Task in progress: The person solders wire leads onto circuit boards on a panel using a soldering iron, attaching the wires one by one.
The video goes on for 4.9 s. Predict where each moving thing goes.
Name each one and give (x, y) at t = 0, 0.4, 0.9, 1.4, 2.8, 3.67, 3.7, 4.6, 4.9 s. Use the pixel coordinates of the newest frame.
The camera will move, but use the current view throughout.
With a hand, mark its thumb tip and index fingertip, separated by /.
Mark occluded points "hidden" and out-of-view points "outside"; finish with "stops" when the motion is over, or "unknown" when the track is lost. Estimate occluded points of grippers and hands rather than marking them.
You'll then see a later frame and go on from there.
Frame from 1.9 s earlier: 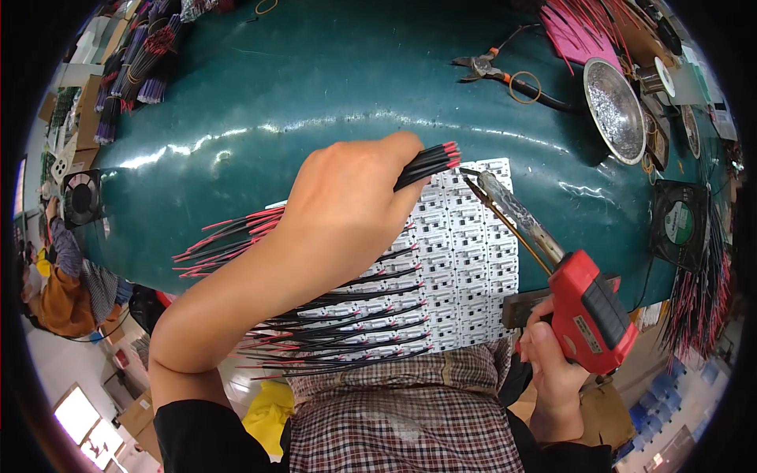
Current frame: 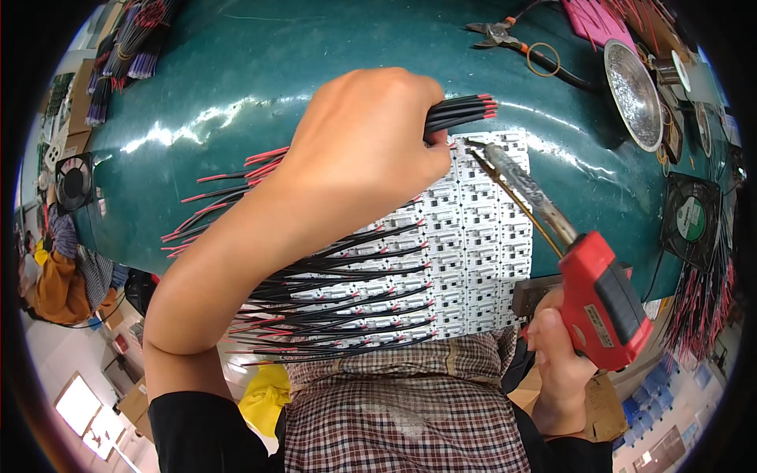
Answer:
red soldering gun: (588, 274) (603, 278) (606, 288) (577, 283) (588, 287) (593, 300) (590, 301) (577, 299) (572, 299)
bundle of black and red wires: (384, 132) (374, 122) (365, 138) (377, 168) (380, 153) (373, 194) (374, 195) (377, 187) (379, 181)
left hand: (428, 138)/(417, 127) (444, 125)/(422, 108) (441, 125)/(418, 112) (443, 162)/(412, 154) (439, 154)/(410, 145) (439, 178)/(423, 169) (438, 182)/(420, 175) (434, 184)/(423, 168) (446, 184)/(425, 163)
right hand: (536, 312)/(547, 289) (554, 309)/(559, 298) (557, 319)/(562, 302) (534, 320)/(543, 299) (541, 321)/(547, 309) (542, 336)/(548, 317) (539, 336)/(546, 316) (535, 332)/(541, 322) (529, 334)/(534, 327)

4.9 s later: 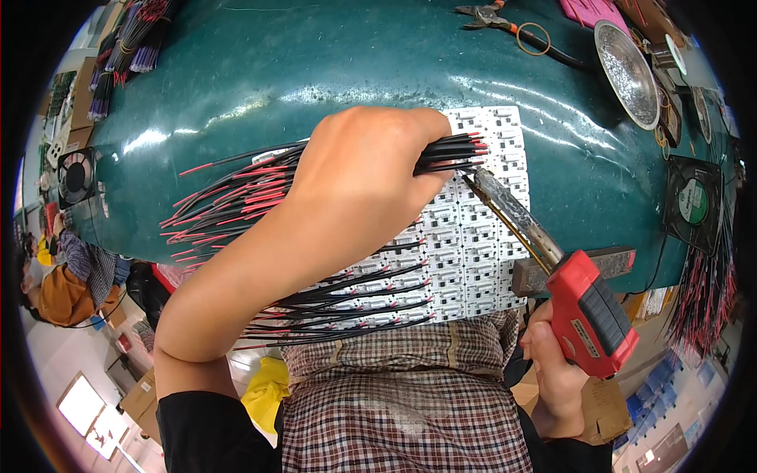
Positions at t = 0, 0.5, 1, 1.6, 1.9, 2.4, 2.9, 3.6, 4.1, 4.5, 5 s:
red soldering gun: (575, 287) (588, 292) (595, 294) (574, 303) (564, 295) (571, 301) (574, 297) (563, 298) (579, 297) (588, 301) (565, 310)
bundle of black and red wires: (376, 167) (376, 166) (368, 153) (373, 197) (372, 196) (373, 196) (376, 193) (377, 178) (376, 178) (359, 144) (370, 205)
left hand: (443, 169)/(422, 149) (442, 171)/(421, 154) (437, 140)/(422, 124) (434, 195)/(424, 176) (433, 194)/(418, 177) (429, 191)/(421, 174) (428, 189)/(420, 173) (437, 184)/(424, 166) (441, 179)/(426, 158) (435, 132)/(418, 121) (430, 202)/(417, 193)
right hand: (532, 325)/(537, 318) (542, 328)/(548, 319) (548, 327)/(551, 318) (533, 337)/(542, 312) (524, 332)/(529, 325) (533, 331)/(536, 325) (532, 330)/(533, 325) (529, 329)/(533, 325) (534, 329)/(537, 320) (541, 333)/(544, 320) (526, 342)/(531, 328)

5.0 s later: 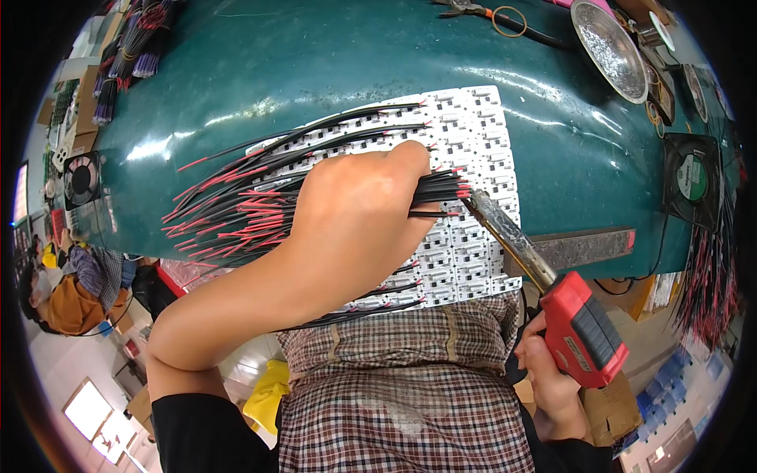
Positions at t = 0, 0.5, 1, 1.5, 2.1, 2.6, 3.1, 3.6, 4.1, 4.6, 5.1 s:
red soldering gun: (567, 304) (562, 297) (563, 302) (574, 304) (586, 305) (582, 318) (560, 312) (559, 310) (556, 312) (570, 313) (582, 319)
bundle of black and red wires: (361, 201) (363, 200) (365, 186) (366, 193) (352, 155) (367, 215) (364, 217) (367, 216) (368, 199) (369, 201) (333, 164)
left hand: (421, 196)/(407, 187) (423, 199)/(408, 184) (428, 193)/(411, 175) (428, 191)/(407, 180) (431, 139)/(413, 124) (418, 216)/(420, 194) (422, 216)/(416, 199) (420, 218)/(417, 201) (428, 207)/(412, 191) (427, 209)/(411, 188) (391, 134)/(393, 110)
right hand: (527, 338)/(532, 323) (523, 335)/(530, 327) (525, 338)/(533, 324) (528, 340)/(540, 328) (539, 337)/(547, 327) (537, 349)/(540, 340) (522, 346)/(525, 340) (520, 345)/(527, 338) (523, 348)/(529, 336) (528, 346)/(535, 342) (534, 350)/(539, 344)

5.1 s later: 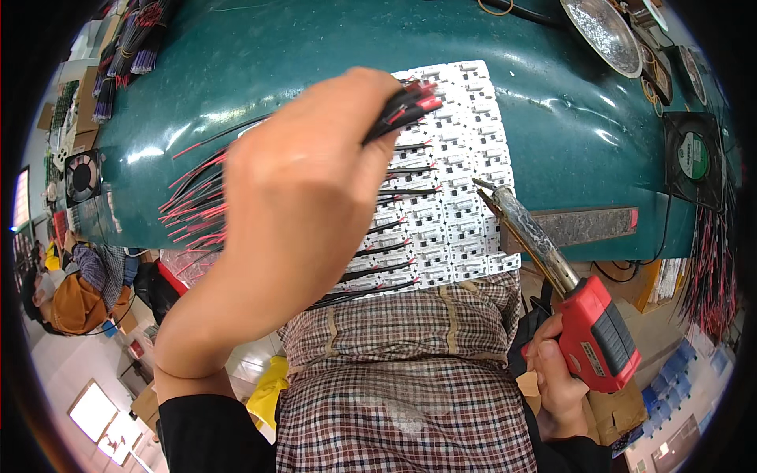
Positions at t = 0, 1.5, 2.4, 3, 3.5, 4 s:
red soldering gun: (587, 310) (562, 316) (572, 316) (577, 328) (550, 326) (558, 327)
bundle of black and red wires: (325, 148) (367, 226) (368, 219) (361, 238) (364, 242) (367, 239)
left hand: (383, 116)/(385, 93) (419, 212)/(411, 209) (429, 207)/(419, 198) (423, 207)/(423, 194) (426, 230)/(414, 226) (426, 228)/(419, 222)
right hand: (537, 342)/(543, 336) (525, 348)/(532, 341) (530, 346)/(537, 338) (532, 358)/(537, 347) (507, 363)/(516, 343) (511, 364)/(521, 346)

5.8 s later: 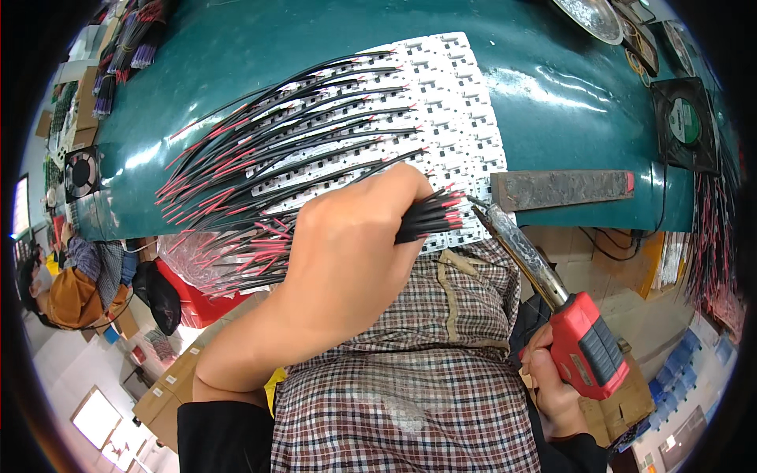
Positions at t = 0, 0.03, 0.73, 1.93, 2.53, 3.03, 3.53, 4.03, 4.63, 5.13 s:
red soldering gun: (574, 323) (573, 322) (551, 318) (553, 319) (572, 322) (571, 334) (552, 329) (548, 327) (551, 331) (568, 333)
bundle of black and red wires: (358, 232) (358, 232) (360, 236) (365, 227) (361, 216) (363, 243) (364, 248) (365, 245) (367, 236) (370, 235)
left hand: (405, 219)/(415, 197) (402, 224)/(413, 204) (416, 221)/(412, 219) (427, 217)/(416, 212) (419, 199)/(414, 194) (417, 237)/(432, 224) (418, 239)/(420, 230) (419, 234)/(416, 230) (424, 233)/(420, 223) (429, 231)/(420, 225)
right hand: (533, 349)/(537, 348) (532, 350)/(536, 349) (509, 356)/(517, 334) (513, 358)/(519, 335) (529, 349)/(535, 344) (532, 361)/(536, 357) (509, 365)/(516, 346) (510, 362)/(518, 340) (509, 367)/(518, 346) (526, 362)/(536, 356)

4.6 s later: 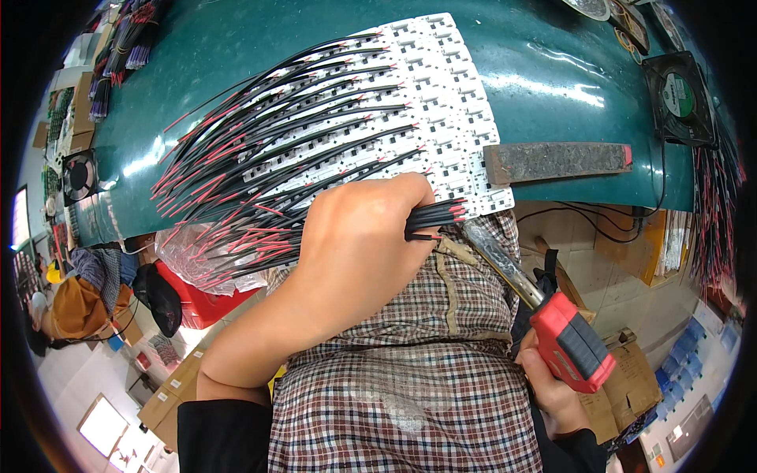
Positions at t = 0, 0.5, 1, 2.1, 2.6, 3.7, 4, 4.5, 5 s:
red soldering gun: (556, 320) (574, 323) (645, 276) (587, 178) (563, 191) (602, 136) (571, 146) (551, 152) (545, 140)
bundle of black and red wires: (361, 227) (364, 226) (279, 144) (330, 152) (271, 189) (252, 104) (266, 101) (274, 100) (277, 99)
white circuit board panel: (373, 132) (373, 132) (373, 132) (355, 160) (305, 176) (289, 183) stops
left hand: (420, 222)/(416, 212) (425, 220)/(416, 214) (331, 110)/(344, 114) (416, 160)/(407, 154) (331, 178)/(322, 179) (315, 60)/(300, 72) (329, 70)/(305, 71) (334, 74)/(309, 77) (333, 77)/(309, 77)
right hand: (514, 359)/(522, 337) (531, 353)/(541, 347) (596, 297)/(603, 276) (560, 214)/(600, 175) (545, 219)/(570, 178) (531, 223)/(554, 155) (517, 225)/(530, 175) (508, 219)/(513, 194) (506, 208)/(509, 192)

